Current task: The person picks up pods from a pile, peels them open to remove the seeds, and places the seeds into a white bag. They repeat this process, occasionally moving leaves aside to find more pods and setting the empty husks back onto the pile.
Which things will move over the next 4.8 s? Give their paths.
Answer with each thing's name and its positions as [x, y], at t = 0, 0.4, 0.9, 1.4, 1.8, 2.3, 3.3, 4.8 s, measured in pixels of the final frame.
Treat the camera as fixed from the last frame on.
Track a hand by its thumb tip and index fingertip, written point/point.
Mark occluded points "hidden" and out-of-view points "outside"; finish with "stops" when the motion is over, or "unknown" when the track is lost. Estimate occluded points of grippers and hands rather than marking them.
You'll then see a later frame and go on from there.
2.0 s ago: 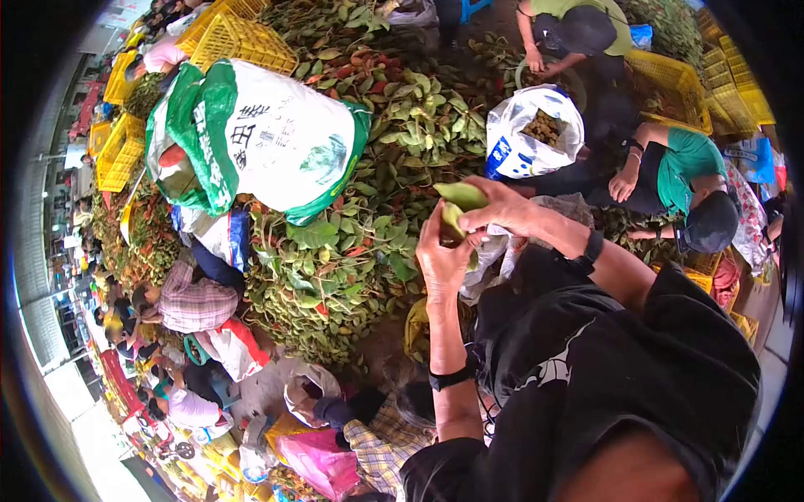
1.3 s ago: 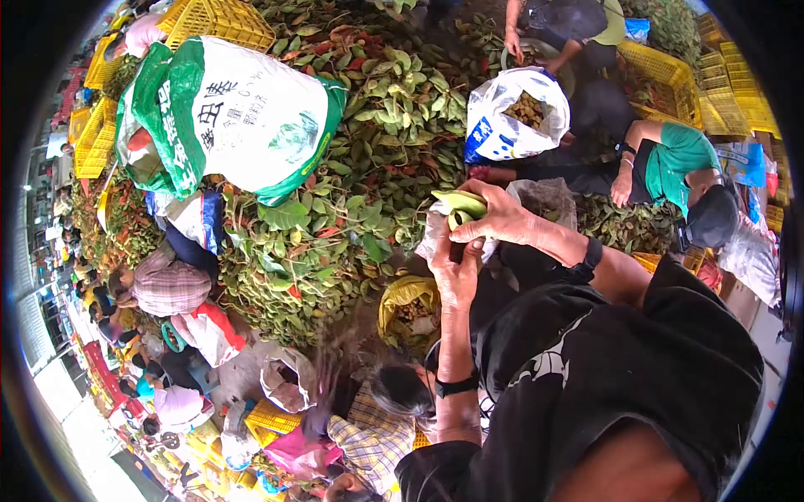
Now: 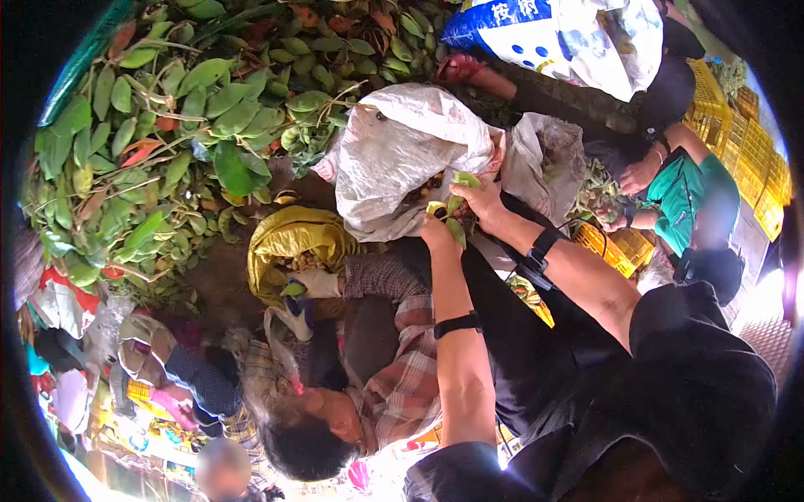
green pod cluster: [455, 207] [450, 196] [449, 200] [447, 199] [436, 194] [444, 197] [451, 197] [498, 179]
left hand: [429, 209]/[440, 201] [441, 201]/[444, 195] [421, 199]/[446, 207] [432, 204]/[436, 199] [434, 190]/[436, 192] [440, 194]/[443, 196] [454, 200]/[455, 204] [492, 200]/[464, 171]
right hand: [449, 184]/[453, 184] [445, 183]/[453, 186] [445, 201]/[458, 184] [455, 196]/[451, 185] [448, 188]/[443, 192] [449, 172]/[454, 187] [443, 186]/[449, 181] [517, 205]/[504, 194]

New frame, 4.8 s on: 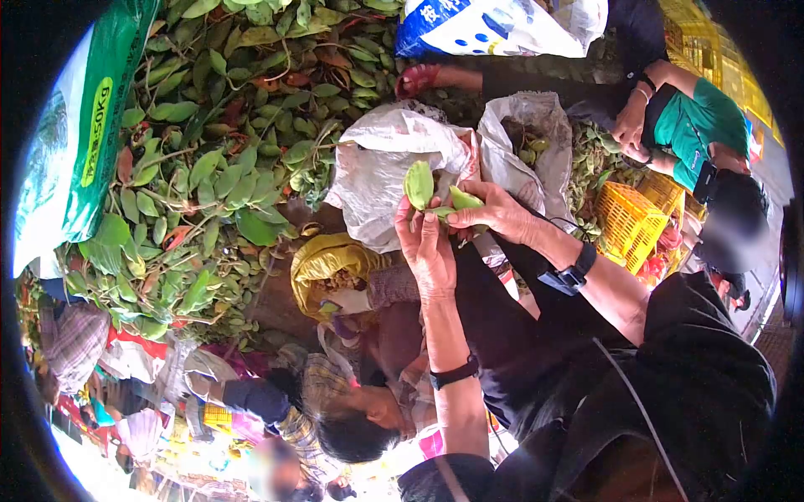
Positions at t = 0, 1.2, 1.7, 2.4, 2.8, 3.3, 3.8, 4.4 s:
green pod cluster: [436, 196] [428, 202] [416, 200] [408, 207] [438, 211] hidden hidden hidden
left hand: [432, 217]/[409, 197] [428, 220]/[408, 189] [426, 219]/[403, 190] [403, 210]/[388, 201] [468, 236]/[435, 211] unknown
right hand: [452, 216]/[448, 205] [442, 221]/[446, 213] [435, 204]/[439, 203] [437, 202]/[440, 184] [449, 217]/[434, 210] [625, 328]/[520, 233] [670, 194]/[630, 189] [477, 215]/[463, 211]

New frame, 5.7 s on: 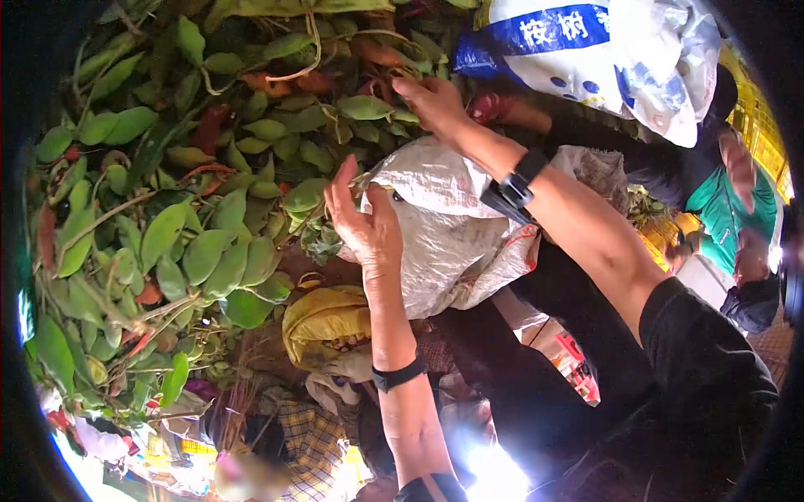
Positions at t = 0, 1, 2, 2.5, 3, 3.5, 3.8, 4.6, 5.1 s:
orange pod cluster: [404, 78] [458, 324] [461, 292] [468, 309] [471, 321] [468, 306] [465, 308] [458, 301] [480, 299]
left hand: [375, 189]/[351, 159] [484, 327]/[462, 305] [484, 301]/[457, 288] [472, 307]/[457, 297] [477, 308]/[472, 301] [476, 293]/[469, 292] [469, 303]/[455, 298] [464, 294]/[454, 285] [484, 312]/[473, 291]
right hand: [393, 81]/[401, 92] [502, 314]/[494, 308] [472, 281]/[475, 270] [486, 276]/[483, 249] [492, 312]/[488, 283] [473, 287]/[467, 270] [492, 276]/[474, 259] [485, 280]/[482, 263] [498, 307]/[509, 300]

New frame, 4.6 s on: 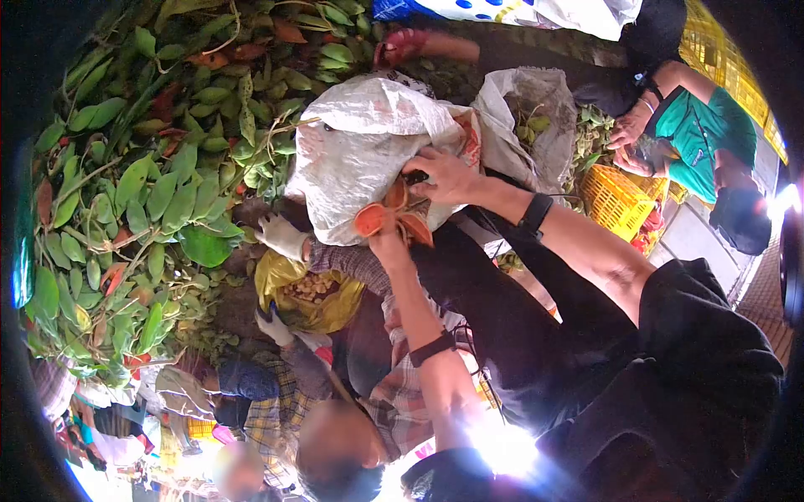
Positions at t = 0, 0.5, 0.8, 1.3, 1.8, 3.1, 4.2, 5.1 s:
orange pod cluster: [393, 217] [405, 206] [406, 201] [410, 194] [360, 204] hidden hidden hidden
left hand: [396, 208]/[389, 203] [407, 215]/[398, 200] [416, 206]/[406, 201] [419, 211]/[408, 206] [362, 215]/[356, 206] unknown
right hand: [417, 193]/[413, 177] [422, 209]/[441, 208] [425, 202]/[423, 207] [413, 206]/[407, 208] [408, 195]/[406, 171] [673, 241]/[663, 246] [617, 239]/[598, 231] [421, 226]/[422, 219]

